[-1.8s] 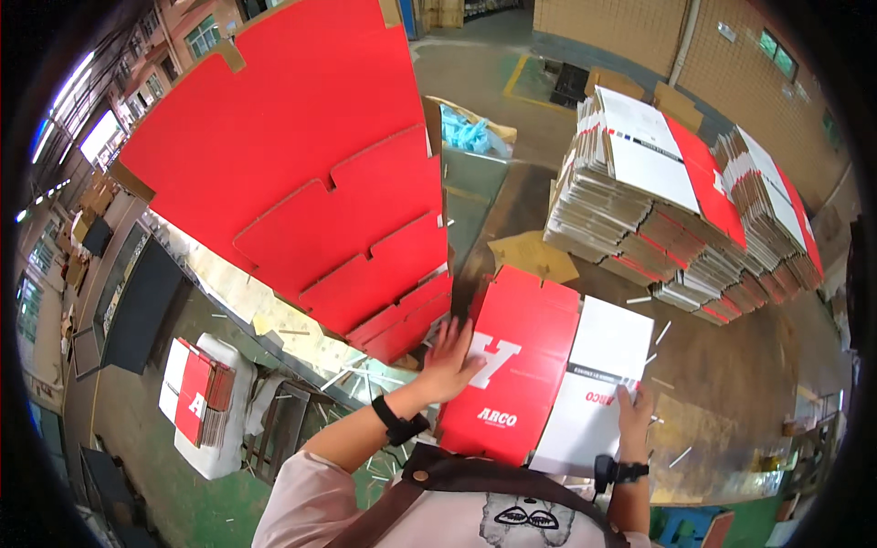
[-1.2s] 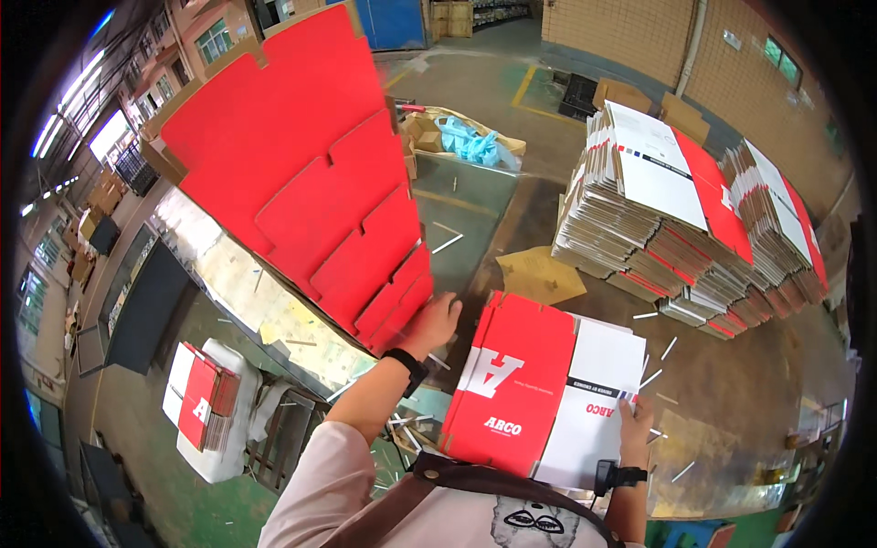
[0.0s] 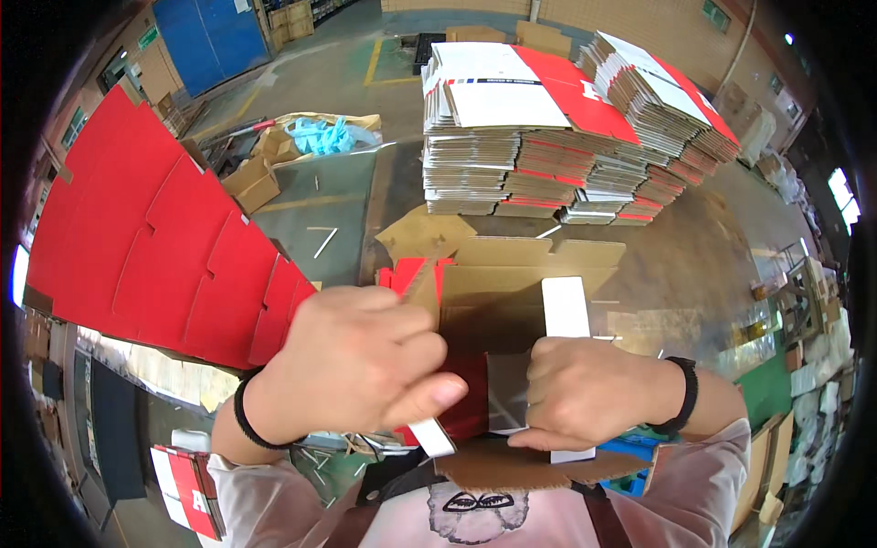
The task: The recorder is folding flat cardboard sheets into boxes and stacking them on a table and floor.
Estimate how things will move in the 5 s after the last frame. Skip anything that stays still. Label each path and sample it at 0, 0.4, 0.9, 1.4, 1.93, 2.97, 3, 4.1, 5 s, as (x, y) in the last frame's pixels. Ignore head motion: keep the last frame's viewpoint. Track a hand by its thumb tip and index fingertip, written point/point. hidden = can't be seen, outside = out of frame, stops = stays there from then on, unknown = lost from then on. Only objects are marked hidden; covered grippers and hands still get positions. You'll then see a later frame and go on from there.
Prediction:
red and white cardboard box: (504, 363) (511, 381) (510, 391) (504, 380) (515, 377) (501, 383) (500, 381) (481, 388) (496, 385)
left hand: (463, 406)/(413, 368) (429, 407)/(479, 356) (512, 450)/(533, 400) (497, 418)/(497, 354) (470, 444)/(452, 359) (484, 475)/(487, 424) (481, 470)/(479, 424) (511, 455)/(535, 438) (450, 420)/(439, 393)
right hand: (523, 440)/(560, 414) (559, 417)/(558, 369) (580, 427)/(581, 391) (599, 378)/(599, 367) (505, 447)/(469, 298) (580, 451)/(575, 403) (569, 456)/(560, 406) (517, 387)/(474, 327) (560, 418)/(558, 384)

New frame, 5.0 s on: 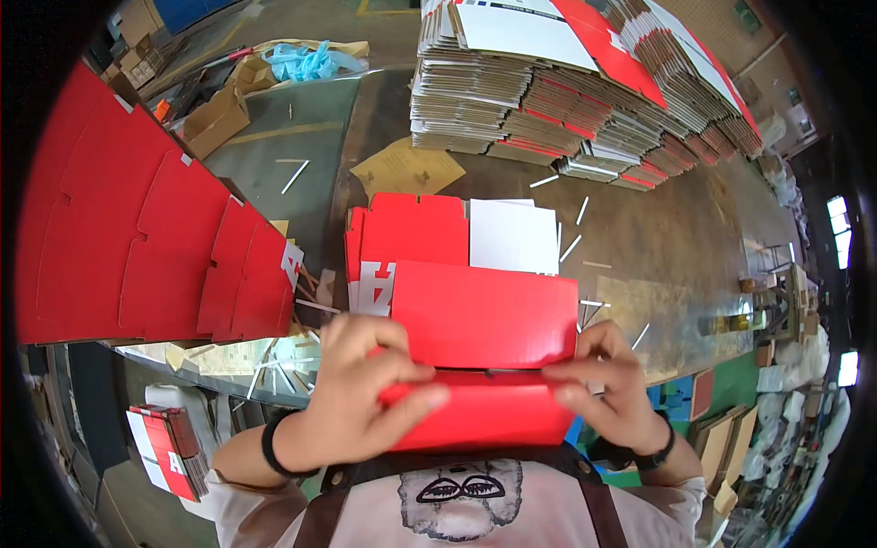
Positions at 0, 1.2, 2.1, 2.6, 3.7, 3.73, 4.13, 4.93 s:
red and white cardboard box: (482, 359) (467, 350) (469, 325) hidden hidden hidden hidden hidden
red and white cardboard box: (445, 236) (445, 236) (445, 236) (445, 236) (445, 236) (445, 236) (452, 300) (508, 368)
left hand: (431, 407)/(419, 375) (362, 367)/(364, 360) (87, 370)/(67, 359) unknown
right hand: (555, 410)/(556, 369) (563, 353)/(544, 336) (528, 415)/(504, 388) unknown

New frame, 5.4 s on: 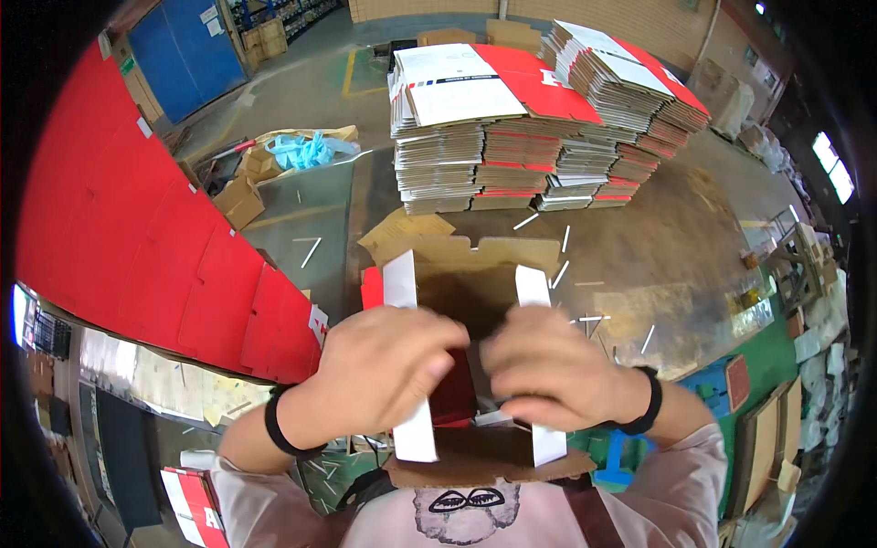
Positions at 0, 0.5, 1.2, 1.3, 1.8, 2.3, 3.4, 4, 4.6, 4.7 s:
red and white cardboard box: (477, 359) (470, 361) (474, 378) (468, 375) (473, 365) (467, 371) (465, 367) (465, 357) stops
left hand: (451, 360)/(435, 343) (361, 347)/(355, 332) (431, 485)/(462, 408) (460, 456)/(463, 401) (493, 406)/(507, 357) (490, 431)/(518, 411) (419, 371)/(396, 333) (387, 393)/(363, 337) (377, 395)/(395, 361) (359, 404)/(365, 362)
right hand: (507, 403)/(528, 372) (568, 344)/(576, 324) (545, 453)/(515, 390) (527, 456)/(510, 401) (478, 270)/(457, 211) (490, 362)/(452, 307) (530, 352)/(535, 343) (558, 346)/(545, 307) (559, 365)/(543, 331) (577, 360)/(560, 323)

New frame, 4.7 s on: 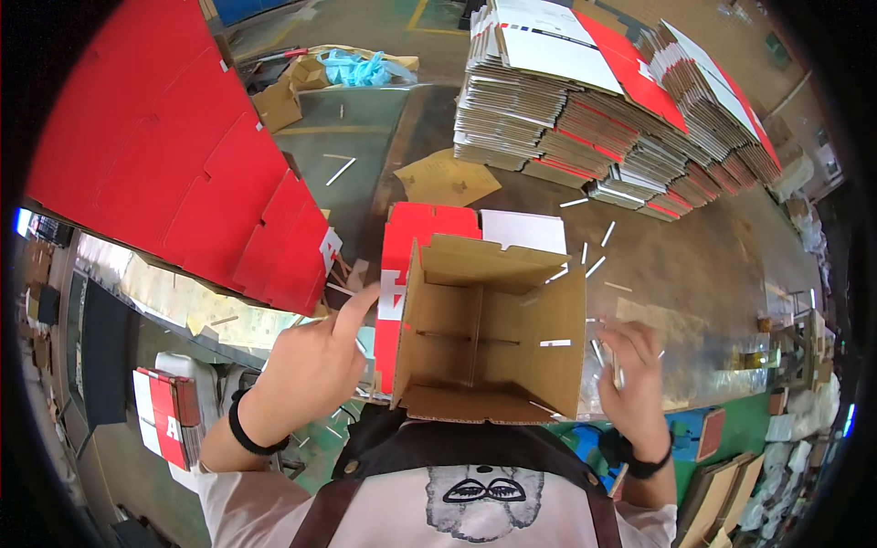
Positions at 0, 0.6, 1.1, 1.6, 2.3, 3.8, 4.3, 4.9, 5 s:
red and white cardboard box: (459, 225) (459, 225) (459, 225) (459, 225) (484, 273) (463, 331) (479, 337) (469, 320) (465, 324)

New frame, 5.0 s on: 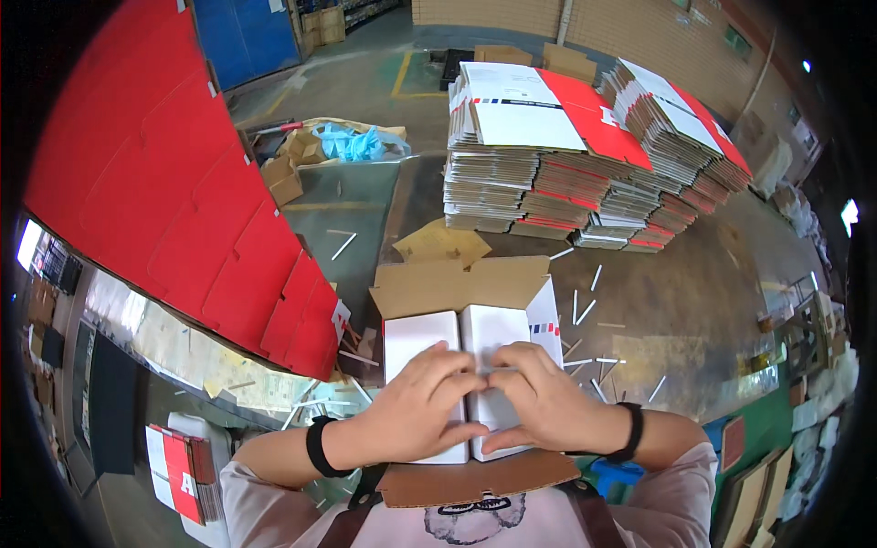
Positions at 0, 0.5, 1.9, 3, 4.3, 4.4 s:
red and white cardboard box: (469, 377) (466, 393) (469, 387) (475, 400) hidden hidden
left hand: (488, 422)/(476, 388) (484, 455)/(509, 432) (420, 383)/(404, 336) (386, 419)/(406, 399) unknown
right hand: (491, 444)/(491, 392) (475, 365)/(442, 307) (536, 369)/(535, 362) (559, 396)/(550, 377) unknown

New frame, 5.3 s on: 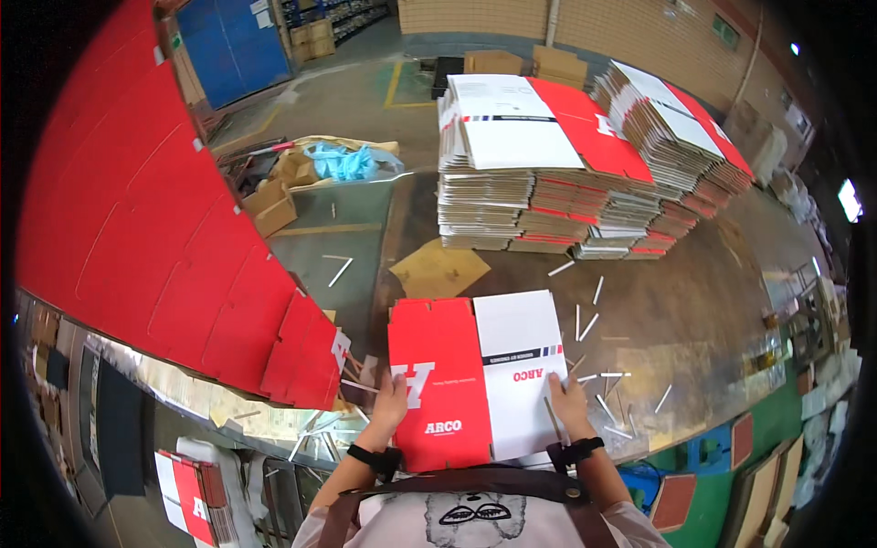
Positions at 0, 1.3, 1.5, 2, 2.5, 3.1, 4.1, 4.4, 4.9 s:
red and white cardboard box: (480, 379) (528, 451) (534, 440) (497, 438) (504, 425) (490, 441) (443, 439) (434, 440) (478, 415)
left hand: (407, 375)/(400, 364) (484, 422)/(463, 417) (440, 402)/(454, 376) (455, 492)/(456, 447) (403, 417)/(393, 410) (484, 492)/(474, 456) (514, 487)/(534, 470) (471, 533)/(487, 507) (450, 445)/(436, 412)
right hand: (552, 377)/(563, 375) (526, 457)/(539, 440) (581, 387)/(561, 381) (539, 443)/(529, 434) (566, 423)/(566, 397) (529, 496)/(528, 452) (506, 421)/(470, 372) (582, 509)/(534, 473) (552, 443)/(552, 420)

